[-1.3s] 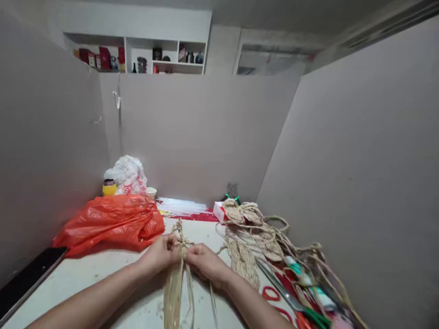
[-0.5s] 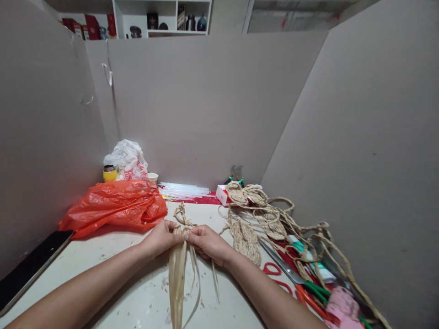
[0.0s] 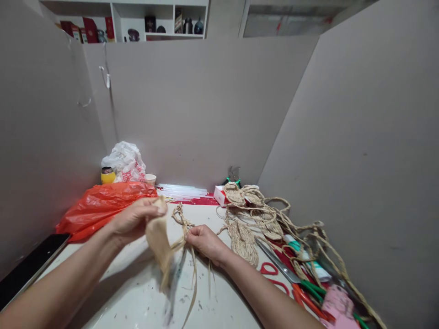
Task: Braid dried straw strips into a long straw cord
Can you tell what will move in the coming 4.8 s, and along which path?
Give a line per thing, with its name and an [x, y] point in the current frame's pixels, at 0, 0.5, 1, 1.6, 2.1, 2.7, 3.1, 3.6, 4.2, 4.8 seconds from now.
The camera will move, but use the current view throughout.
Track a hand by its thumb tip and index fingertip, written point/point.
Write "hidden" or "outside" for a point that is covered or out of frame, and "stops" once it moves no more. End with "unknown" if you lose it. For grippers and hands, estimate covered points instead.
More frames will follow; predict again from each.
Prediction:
wide dried straw husk: [160, 243] [117, 249] [128, 234] stops
thin straw strip: hidden hidden [184, 272] [181, 273] [152, 212] [120, 228] stops
left hand: [164, 215]/[160, 216] [141, 209]/[138, 205] [186, 229]/[179, 233] [184, 237]/[179, 239] [141, 187]/[140, 193] [162, 224]/[159, 230] [189, 231]/[190, 243] [187, 232]/[186, 240] [187, 237]/[185, 238] [189, 237]/[183, 239]

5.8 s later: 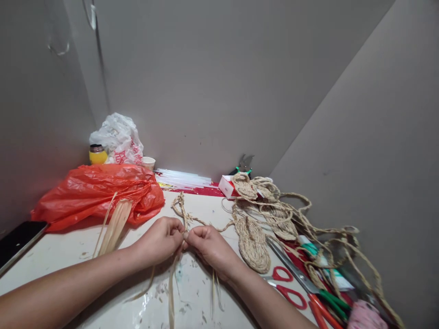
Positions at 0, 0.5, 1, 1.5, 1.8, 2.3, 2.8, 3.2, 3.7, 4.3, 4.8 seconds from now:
braided straw cord: [185, 226] [185, 225] [185, 226] [187, 226] [185, 228] [183, 231] [183, 234] [179, 235] [173, 234] [174, 229] [176, 230]
left hand: [182, 239]/[186, 243] [183, 238]/[186, 234] [182, 237]/[186, 239] [184, 252]/[191, 243] [177, 234]/[183, 231] [185, 242]/[182, 250] [186, 243]/[183, 251] [183, 245]/[179, 255] [183, 249]/[175, 247] [178, 249]/[173, 251] [188, 263]/[185, 262]
right hand: [181, 234]/[187, 249] [183, 232]/[187, 246] [183, 229]/[193, 250] [183, 236]/[197, 251] [183, 238]/[185, 246] [181, 244]/[191, 255] [188, 246]/[199, 262] [181, 245]/[183, 265] [181, 250]/[191, 270] [175, 241]/[186, 256] [174, 242]/[184, 253]

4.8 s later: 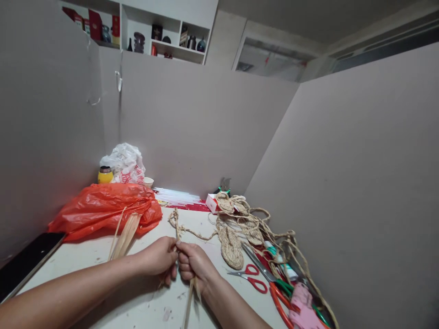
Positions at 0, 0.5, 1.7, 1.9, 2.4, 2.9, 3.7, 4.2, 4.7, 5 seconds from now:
wide dried straw husk: [125, 238] [125, 238] [125, 238] [125, 238] [125, 238] [122, 251] [119, 259] [147, 270] [166, 281] [173, 279]
left hand: [187, 258]/[184, 260] [179, 240]/[175, 249] [183, 249]/[178, 255] [183, 246]/[180, 253] [184, 253]/[176, 258] [136, 211]/[131, 219] [140, 220]/[134, 222] [162, 231]/[153, 233] [179, 245]/[173, 242] [180, 248]/[174, 243]
right hand: [176, 244]/[183, 252] [178, 246]/[180, 252] [181, 264]/[185, 279] [189, 235]/[192, 249] [178, 246]/[187, 258] [180, 244]/[190, 252] [182, 242]/[191, 252] [181, 242]/[189, 251] [181, 244]/[191, 252] [178, 246]/[189, 253]

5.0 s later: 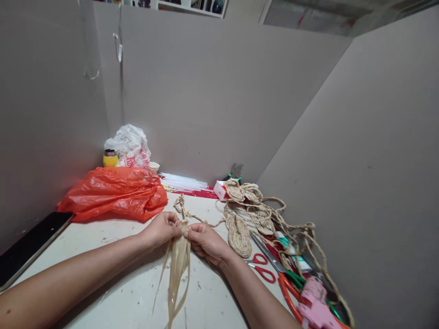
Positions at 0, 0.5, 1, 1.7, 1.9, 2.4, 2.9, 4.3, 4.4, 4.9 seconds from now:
wide dried straw husk: [176, 262] [177, 262] [79, 189] [100, 205] stops
left hand: [184, 233]/[178, 228] [185, 229]/[177, 222] [114, 146]/[112, 146] [189, 226]/[185, 234] [188, 221]/[182, 229] [183, 223]/[182, 230] [186, 230]/[188, 240] [182, 237]/[187, 237] [182, 237]/[187, 236] [182, 228]/[184, 221]

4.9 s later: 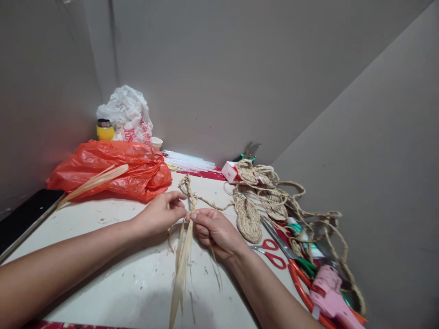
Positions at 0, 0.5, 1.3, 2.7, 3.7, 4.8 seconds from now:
left hand: [189, 213]/[189, 204] [191, 219]/[186, 224] [193, 221]/[188, 228] [196, 223]/[193, 234] [185, 221]/[183, 230] [191, 223]/[185, 232]
right hand: [191, 213]/[196, 223] [190, 223]/[199, 231] [197, 224]/[203, 236] [190, 217]/[198, 234] [188, 219]/[188, 226] [193, 225]/[199, 239]

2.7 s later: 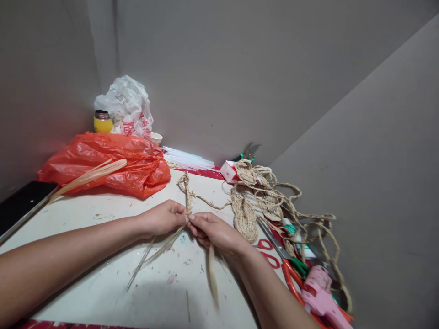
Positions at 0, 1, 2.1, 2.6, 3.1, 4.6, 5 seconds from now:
wide dried straw husk: [89, 177] [89, 177] [89, 177] [89, 177] [89, 177] [89, 177] [113, 197]
left hand: [195, 221]/[191, 232] [183, 219]/[181, 228] [189, 221]/[182, 230] [191, 225]/[183, 228] [187, 224]/[182, 229] [167, 189]/[161, 201] unknown
right hand: [189, 215]/[195, 233] [187, 217]/[186, 224] [191, 224]/[196, 238] [180, 251]/[182, 262] [183, 214]/[186, 233] [184, 221]/[189, 228] [182, 222]/[192, 228]

